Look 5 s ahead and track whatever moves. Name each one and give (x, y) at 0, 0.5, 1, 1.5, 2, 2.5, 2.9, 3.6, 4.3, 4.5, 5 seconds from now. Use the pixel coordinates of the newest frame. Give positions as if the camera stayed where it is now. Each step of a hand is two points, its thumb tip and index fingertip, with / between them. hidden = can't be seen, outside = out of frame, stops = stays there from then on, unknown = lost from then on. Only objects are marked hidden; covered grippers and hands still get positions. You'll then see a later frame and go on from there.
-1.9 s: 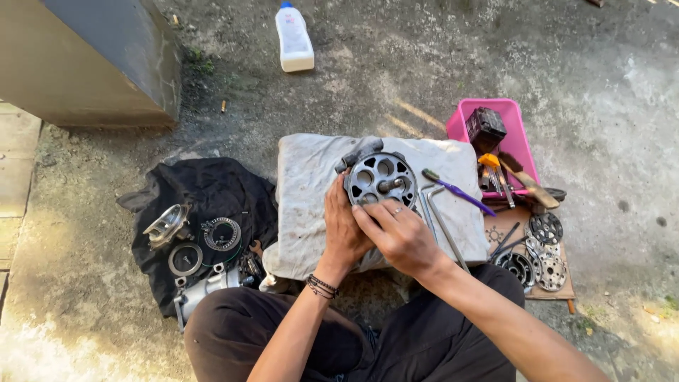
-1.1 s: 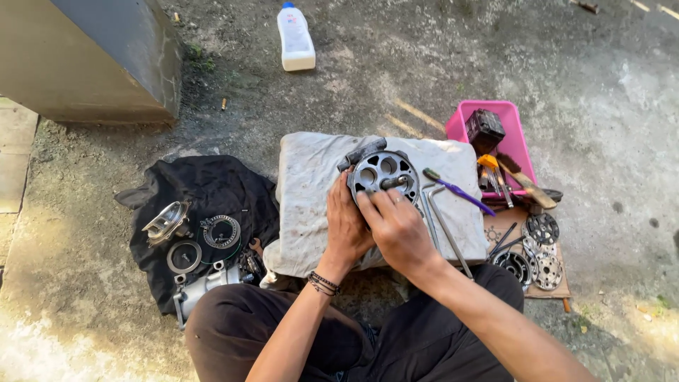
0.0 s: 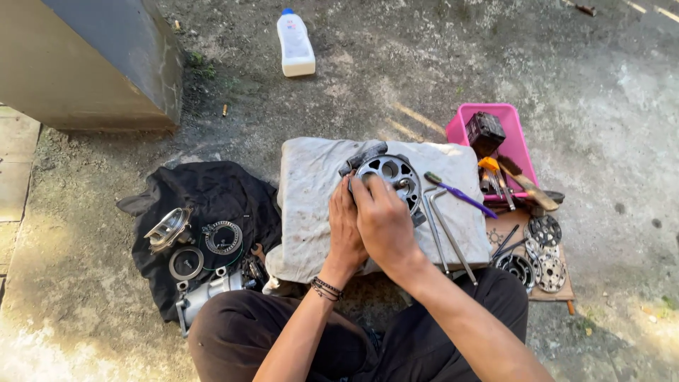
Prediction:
left hand: (382, 212)/(349, 182) (387, 213)/(348, 180) (378, 231)/(347, 178) (377, 231)/(347, 179) (377, 229)/(347, 178) (376, 228)/(349, 180) (377, 226)/(352, 176) (376, 227)/(350, 176) (377, 225)/(347, 176) (376, 225)/(347, 174) (385, 219)/(348, 175)
right hand: (360, 191)/(350, 178) (364, 199)/(355, 187) (427, 210)/(420, 207) (380, 170)/(375, 175) (393, 174)/(371, 172) (388, 168)/(379, 167) (408, 162)/(389, 163) (429, 160)/(427, 159) (428, 205)/(412, 201) (429, 200)/(415, 198) (393, 221)/(382, 222)

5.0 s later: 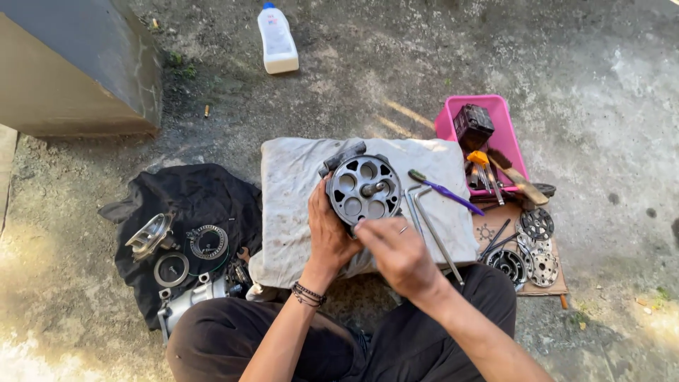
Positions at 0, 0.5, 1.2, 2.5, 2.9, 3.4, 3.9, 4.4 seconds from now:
right hand: (367, 230)/(356, 230) (368, 214)/(358, 211) (397, 188)/(388, 188) (403, 206)/(395, 200) (402, 208)/(385, 206) (398, 200)/(386, 203) (407, 183)/(390, 186) (390, 192)/(380, 198)

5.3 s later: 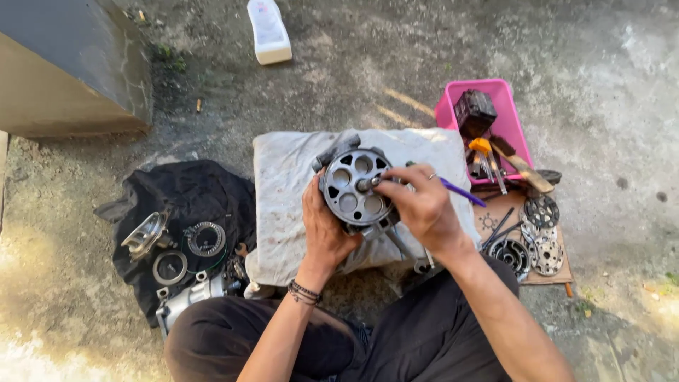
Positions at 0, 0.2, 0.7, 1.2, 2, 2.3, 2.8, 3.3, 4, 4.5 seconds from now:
small dark piece of sandpaper: hidden hidden hidden hidden (377, 217) (361, 219) hidden hidden hidden hidden
right hand: (385, 184)/(377, 188) (385, 185)/(374, 189) (378, 197)/(368, 203) (378, 201)/(368, 205) (369, 219)/(362, 220) (350, 222)/(343, 220) (352, 224)/(346, 222) (401, 195)/(393, 193) (376, 159)/(372, 159) (386, 165)/(380, 163)

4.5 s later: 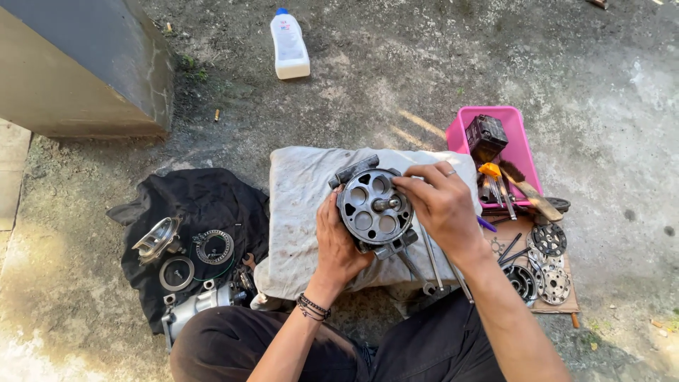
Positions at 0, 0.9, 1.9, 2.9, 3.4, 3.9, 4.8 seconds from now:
small dark piece of sandpaper: hidden hidden hidden hidden hidden (442, 211) (490, 338)
left hand: (367, 244)/(335, 192) (368, 245)/(333, 195) (367, 242)/(334, 192) (363, 244)/(334, 192) (366, 241)/(333, 189) (365, 241)/(333, 188) (389, 239)/(341, 182)
right hand: (399, 182)/(394, 180) (391, 177)/(389, 176) (388, 181)/(367, 196) (385, 171)/(380, 176) (400, 202)/(397, 201) (454, 207)/(443, 201) (488, 340)/(479, 336)

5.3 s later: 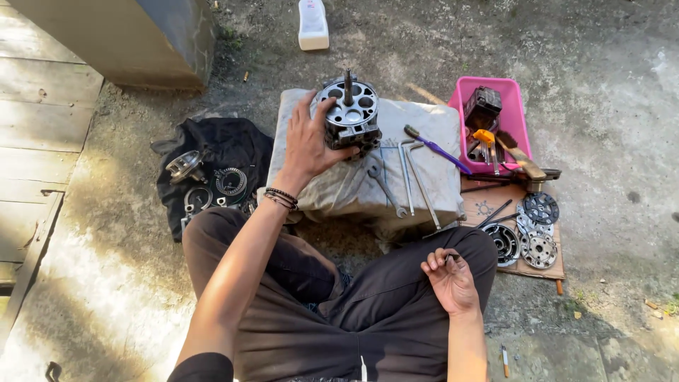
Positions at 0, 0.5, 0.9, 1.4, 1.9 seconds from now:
left hand: (357, 150)/(334, 97) (350, 146)/(354, 114) (350, 139)/(355, 121) (300, 160)/(287, 182) (391, 80)/(338, 39)
right hand: (453, 259)/(447, 255) (447, 259)/(440, 254) (441, 256)/(435, 250) (438, 254)/(433, 248) (449, 250)/(444, 244)

